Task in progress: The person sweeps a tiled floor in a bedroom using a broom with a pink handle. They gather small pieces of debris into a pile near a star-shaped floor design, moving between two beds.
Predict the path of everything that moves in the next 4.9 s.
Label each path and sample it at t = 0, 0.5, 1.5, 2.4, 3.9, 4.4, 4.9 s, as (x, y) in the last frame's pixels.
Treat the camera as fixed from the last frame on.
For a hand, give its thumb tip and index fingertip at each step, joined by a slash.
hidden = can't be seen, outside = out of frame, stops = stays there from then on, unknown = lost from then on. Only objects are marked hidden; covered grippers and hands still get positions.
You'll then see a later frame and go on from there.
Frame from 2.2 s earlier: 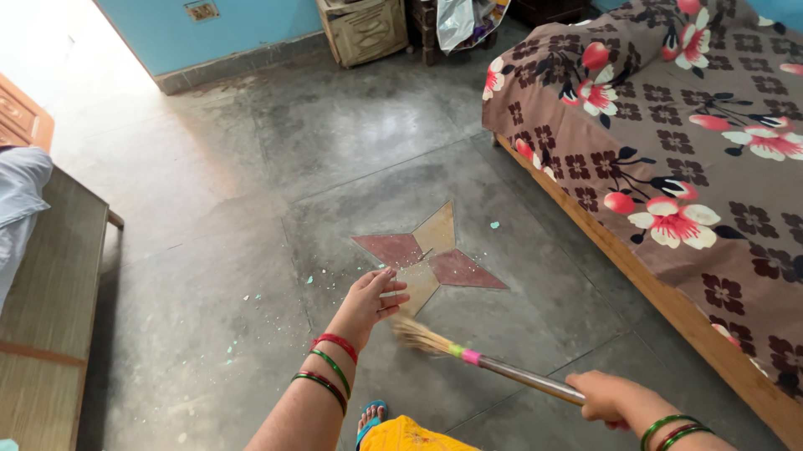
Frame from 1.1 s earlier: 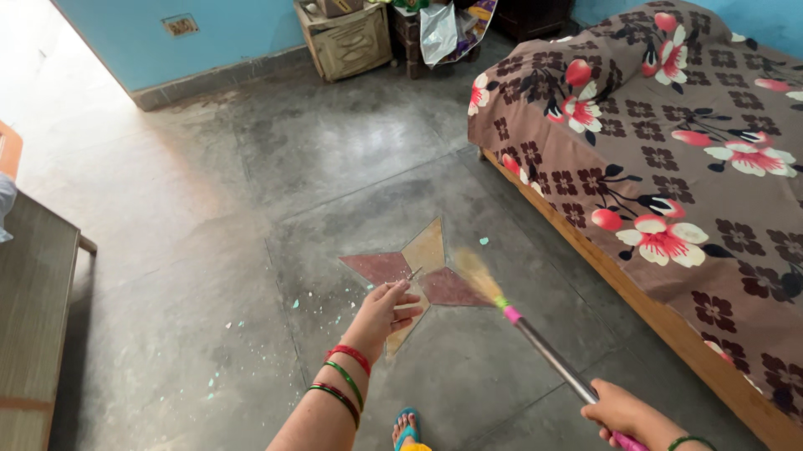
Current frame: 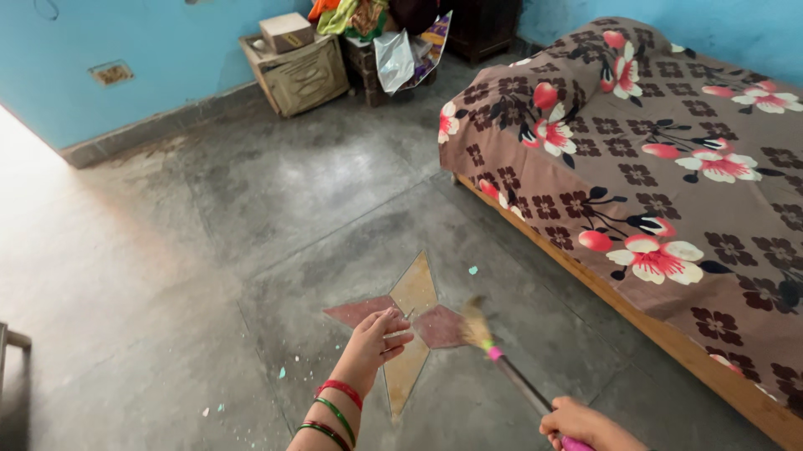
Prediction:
broom with pink handle: (523, 385) (536, 348) (513, 282) outside (561, 344) (564, 311) (578, 327)
left hand: (389, 311)/(400, 314) (379, 293)/(390, 297) (415, 270)/(417, 275) outside outside/(575, 445) (615, 434)/(594, 429) (611, 417)/(589, 414)
right hand: (544, 425)/(550, 422) (539, 384)/(550, 373) (528, 299)/(532, 301) (517, 428)/(487, 424) (589, 339)/(571, 337) (577, 323)/(574, 319) (582, 313)/(590, 321)

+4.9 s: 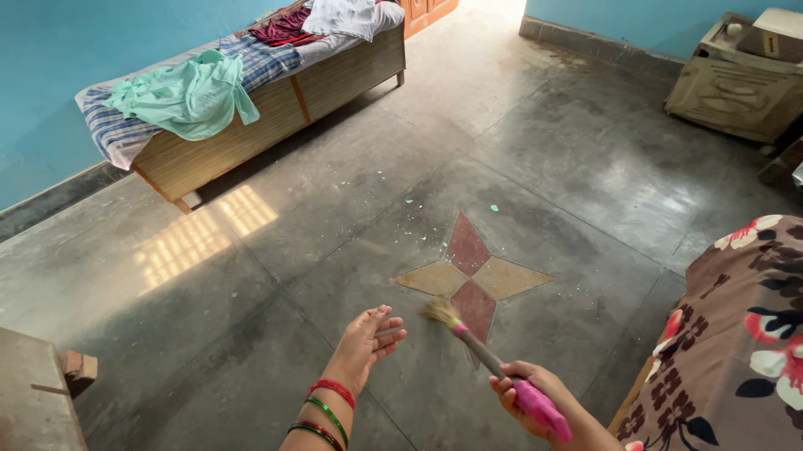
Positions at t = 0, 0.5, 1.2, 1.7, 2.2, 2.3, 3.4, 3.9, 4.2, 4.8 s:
broom with pink handle: (489, 361) (484, 347) (467, 332) (474, 326) (410, 314) (410, 316) (405, 275) (367, 285) (395, 264) (395, 264)
left hand: (382, 307)/(391, 312) (376, 312)/(387, 316) (361, 319)/(371, 323) (355, 315)/(363, 320) (326, 273)/(338, 281) (318, 272)/(332, 278) (247, 272)/(265, 277) (249, 265)/(267, 271) (250, 269)/(267, 275) (259, 248)/(276, 254)
right hand: (506, 366)/(501, 377) (496, 365)/(494, 366) (473, 352)/(476, 346) (480, 333)/(478, 340) (431, 317)/(432, 323) (428, 316)/(427, 325) (400, 286)/(407, 287) (384, 284)/(386, 290) (394, 278)/(397, 281) (403, 268)/(405, 276)

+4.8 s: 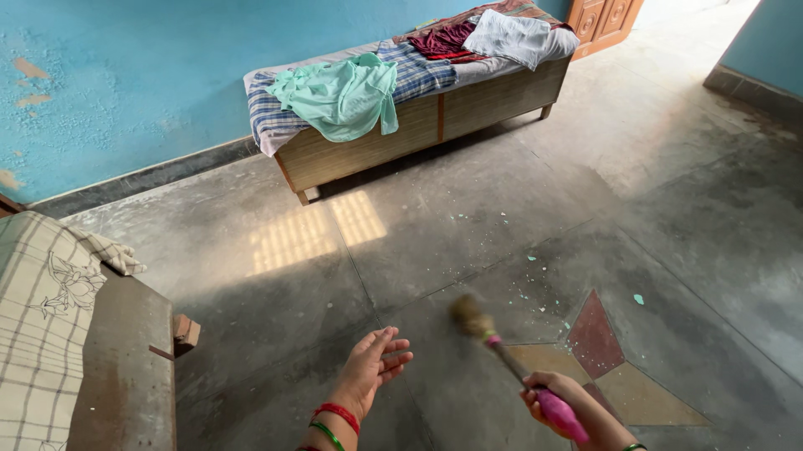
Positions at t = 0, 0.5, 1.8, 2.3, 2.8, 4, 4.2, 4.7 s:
broom with pink handle: (516, 368) (481, 350) (502, 303) (475, 299) (426, 276) (462, 274) (458, 266) (499, 306)
left hand: (386, 327)/(398, 333) (411, 305)/(420, 313) (418, 276)/(427, 284) (379, 237)/(388, 247) (371, 227)/(382, 238) (368, 224)/(379, 236) (384, 229)/(394, 241) (417, 240)/(422, 253)
right hand: (526, 379)/(525, 388) (502, 360)/(504, 362) (506, 323)/(511, 318) (485, 300)/(485, 310) (438, 284)/(442, 284) (460, 285)/(464, 291) (456, 288)/(466, 283) (495, 325)/(507, 324)

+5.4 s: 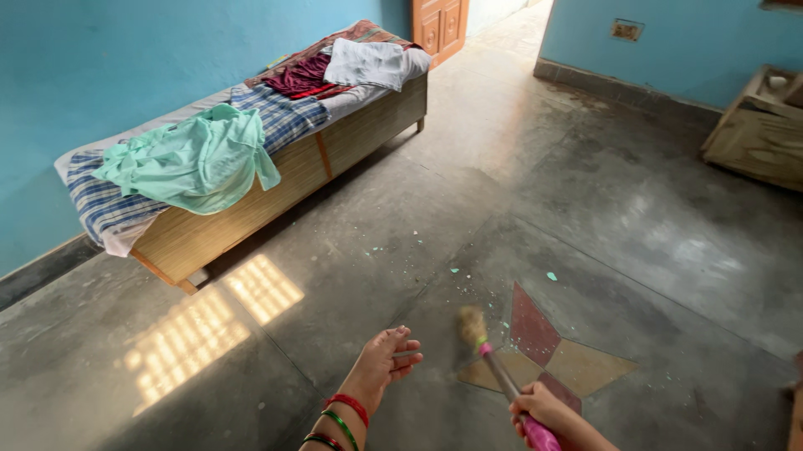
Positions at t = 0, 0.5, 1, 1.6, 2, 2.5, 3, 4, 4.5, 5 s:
broom with pink handle: (506, 381) (511, 416) (563, 433) (605, 450) outside outside outside outside outside (627, 404)
left hand: (403, 328)/(408, 333) (440, 333)/(446, 341) (476, 368)/(479, 373) (496, 390)/(496, 392) (515, 388)/(517, 393) (495, 399)/(494, 400) (526, 399)/(525, 401) (593, 403)/(593, 410) (605, 368)/(608, 376) (573, 317)/(572, 326)
right hand: (512, 407)/(518, 396) (543, 442)/(539, 423) outside outside outside outside outside outside outside (621, 411)/(623, 419)

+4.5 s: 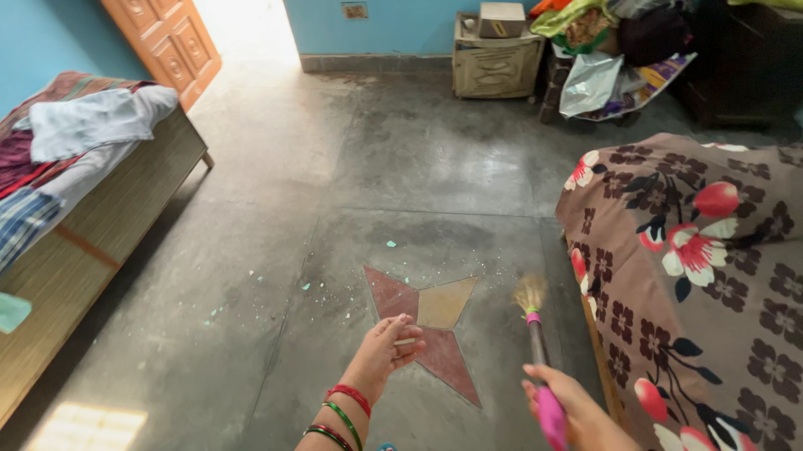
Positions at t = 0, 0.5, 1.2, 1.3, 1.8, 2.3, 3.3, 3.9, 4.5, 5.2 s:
broom with pink handle: (541, 357) (448, 326) (455, 320) (463, 315) (460, 313) (475, 316) (473, 312) (518, 320) (534, 307) (542, 305)
left hand: (401, 318)/(412, 320) (368, 287)/(376, 293) (356, 271)/(365, 280) (355, 266)/(367, 275) (361, 263)/(371, 272) (361, 257)/(372, 266) (358, 256)/(371, 265) (381, 250)/(390, 259) (427, 250)/(435, 257) (423, 251)/(428, 260)
right hand: (530, 372)/(532, 384) (447, 335)/(450, 340) (451, 333)/(456, 338) (457, 339)/(462, 341) (450, 319)/(455, 325) (454, 323)/(456, 329) (466, 315)/(470, 320) (497, 318)/(499, 321) (508, 305)/(509, 308) (516, 296)/(514, 300)

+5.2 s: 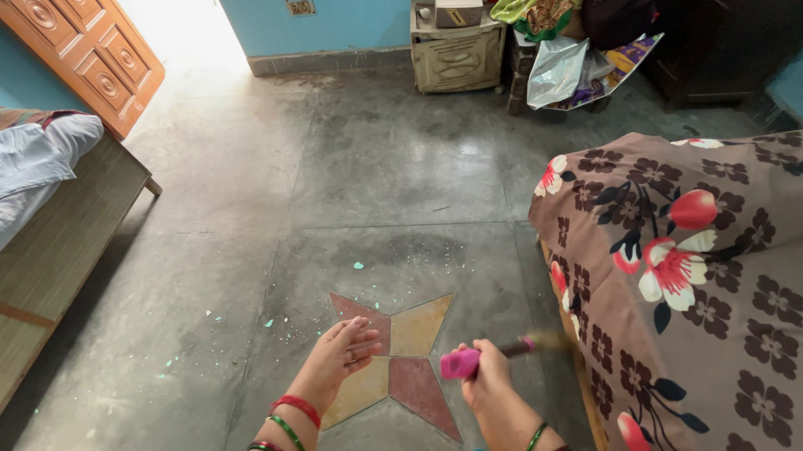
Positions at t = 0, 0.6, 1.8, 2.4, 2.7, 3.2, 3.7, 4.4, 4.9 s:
broom with pink handle: (507, 351) (513, 296) (536, 297) (546, 314) (501, 317) (513, 341) (435, 321) (360, 440) (454, 368)
left hand: (357, 320)/(368, 324) (335, 334)/(349, 334) (375, 317)/(383, 320) (349, 311)/(364, 312) (329, 314)/(345, 314) (302, 327)/(320, 327) (285, 335)/(305, 333) (200, 442)/(225, 427) (348, 397)/(361, 388)
right hand: (478, 342)/(477, 345) (489, 303)/(490, 305) (530, 326)/(530, 323) (525, 338)/(526, 341) (501, 343)/(509, 334) (483, 347)/(486, 347) (446, 348)/(449, 350) (387, 439)/(373, 429) (499, 391)/(478, 369)

